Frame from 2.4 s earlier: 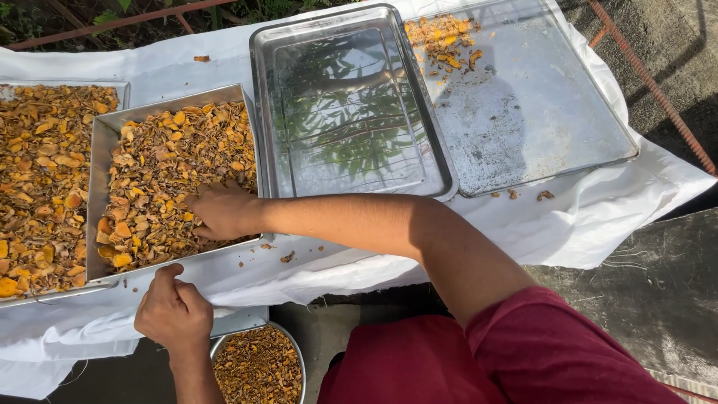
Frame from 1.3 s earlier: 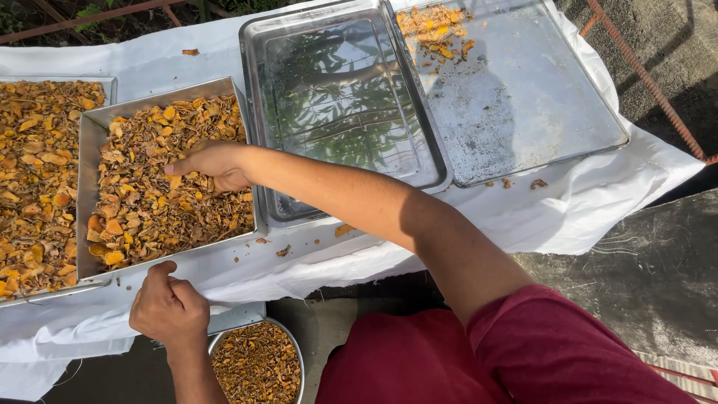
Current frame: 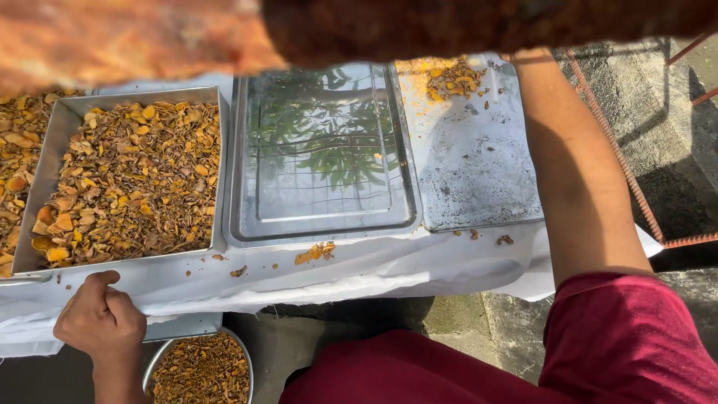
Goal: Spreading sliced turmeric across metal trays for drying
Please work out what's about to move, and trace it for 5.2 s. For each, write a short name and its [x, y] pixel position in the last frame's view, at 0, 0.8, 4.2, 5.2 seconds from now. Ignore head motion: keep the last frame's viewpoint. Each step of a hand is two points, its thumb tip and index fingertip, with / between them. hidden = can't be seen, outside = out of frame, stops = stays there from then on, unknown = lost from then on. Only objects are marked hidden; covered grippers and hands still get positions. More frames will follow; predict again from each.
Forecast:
left hand: [105, 299]/[119, 278] [106, 298]/[122, 279] outside [143, 229]/[128, 227]

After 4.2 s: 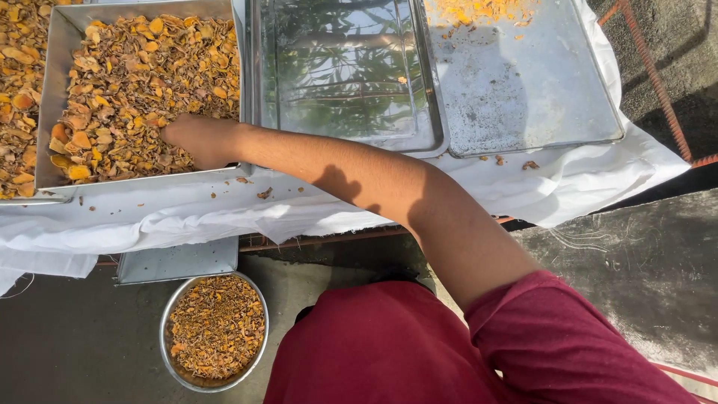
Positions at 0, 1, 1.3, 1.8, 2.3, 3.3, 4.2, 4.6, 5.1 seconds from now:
handful of sliced turmeric: hidden [179, 120] [190, 107] [335, 0] outside outside outside outside outside
handful of sliced turmeric: hidden [145, 149] [115, 111] [288, 8] outside [341, 9] [330, 18] [330, 25] [337, 22]
left hand: [27, 306]/[23, 393] [165, 160]/[149, 158] [144, 104]/[112, 99] outside outside [361, 13]/[348, 25] [345, 24]/[334, 33] [346, 22]/[334, 44] [352, 27]/[332, 44]
right hand: [199, 151]/[182, 150] [169, 135]/[161, 103] [157, 91]/[172, 75] outside outside outside outside outside outside

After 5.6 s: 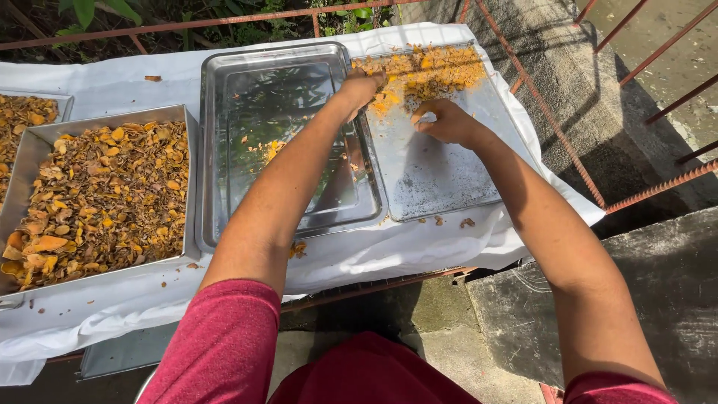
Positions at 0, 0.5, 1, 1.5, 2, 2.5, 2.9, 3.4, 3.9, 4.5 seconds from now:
handful of sliced turmeric: [379, 81] [404, 67] hidden hidden hidden hidden hidden hidden hidden hidden
handful of sliced turmeric: hidden hidden hidden hidden hidden hidden hidden [118, 238] [111, 238] [128, 211]
handful of sliced turmeric: hidden hidden hidden hidden hidden hidden hidden [68, 238] [34, 230] [47, 231]
left hand: [385, 75]/[359, 71] [414, 59]/[415, 63] [301, 107]/[324, 83] [86, 217]/[21, 215] [81, 239]/[23, 230] [94, 260]/[50, 232] [83, 251]/[38, 238] [90, 243]/[62, 241] [65, 230]/[31, 248] [65, 211]/[44, 220]
right hand: [415, 124]/[411, 123] [425, 119]/[420, 116] [421, 117]/[416, 116] [163, 206]/[140, 203] [96, 262]/[124, 219] [103, 268]/[110, 214] [116, 261]/[105, 217] [119, 261]/[112, 240] [108, 257]/[121, 244] [85, 207]/[100, 202]

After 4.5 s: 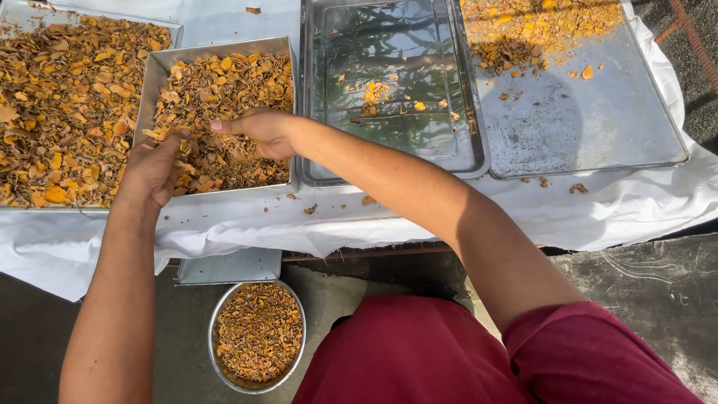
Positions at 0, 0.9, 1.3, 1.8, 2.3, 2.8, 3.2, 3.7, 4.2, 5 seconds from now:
handful of sliced turmeric: [239, 137] [556, 49] [554, 53] [545, 45] [567, 47] [604, 36] [615, 27] [628, 4] [621, 15] hidden
handful of sliced turmeric: [172, 148] [504, 47] [502, 37] [505, 44] [530, 45] [565, 37] [555, 32] [588, 19] [545, 12] hidden
left hand: [187, 131]/[168, 138] [510, 24]/[493, 35] [502, 55]/[496, 55] [510, 56]/[495, 54] [527, 60]/[523, 54] [571, 58]/[565, 45] [540, 47]/[544, 45] [593, 27]/[586, 38] [535, 18]/[545, 10] [275, 177]/[248, 156]
right hand: [209, 126]/[214, 127] [556, 18]/[549, 29] [538, 32]/[557, 42] [519, 40]/[552, 44] [552, 46]/[588, 48] [583, 48]/[591, 47] [591, 47]/[618, 21] [611, 20]/outside [607, 26]/[626, 10] [271, 199]/[270, 147]

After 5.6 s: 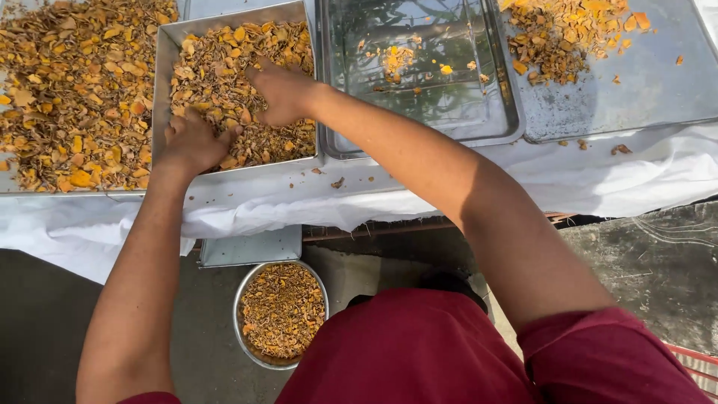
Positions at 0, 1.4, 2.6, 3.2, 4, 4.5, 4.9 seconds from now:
handful of sliced turmeric: hidden [249, 91] [388, 4] outside outside outside outside
handful of sliced turmeric: hidden [214, 120] [255, 24] outside outside outside outside
left hand: [239, 124]/[188, 111] [230, 127]/[211, 121] [263, 14]/[254, 19] outside outside outside outside
right hand: [258, 120]/[245, 70] [244, 118]/[242, 112] outside outside outside outside outside

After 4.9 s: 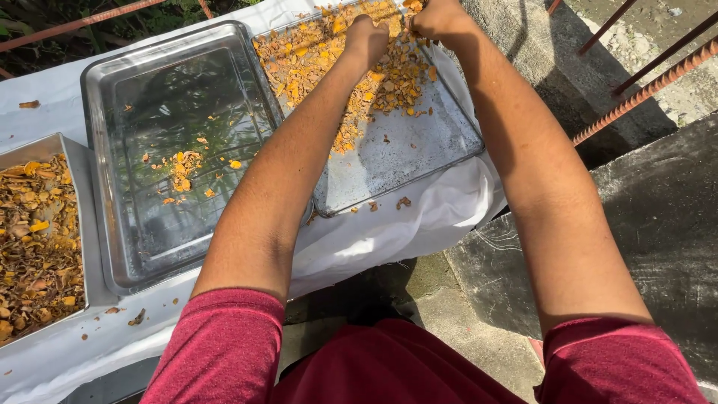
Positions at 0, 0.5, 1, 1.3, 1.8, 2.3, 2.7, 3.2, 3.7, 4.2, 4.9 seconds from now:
handful of sliced turmeric: hidden hidden hidden hidden hidden hidden hidden hidden [20, 268] [10, 267] outside
left hand: [384, 23]/[380, 31] [386, 9]/[374, 14] [370, 101]/[371, 69] [289, 116]/[286, 108] [123, 248]/[125, 237] [43, 302]/[42, 287] [15, 298]/outside [11, 312]/outside [9, 316]/outside outside outside
right hand: [419, 28]/[421, 32] [404, 8]/[396, 5] [395, 70]/[400, 65] [388, 97]/[386, 84] [306, 89]/[306, 83] [285, 109]/[285, 104] [97, 212]/[87, 209] [53, 296]/[9, 265] [45, 289]/[18, 263] [50, 285]/[30, 284] outside

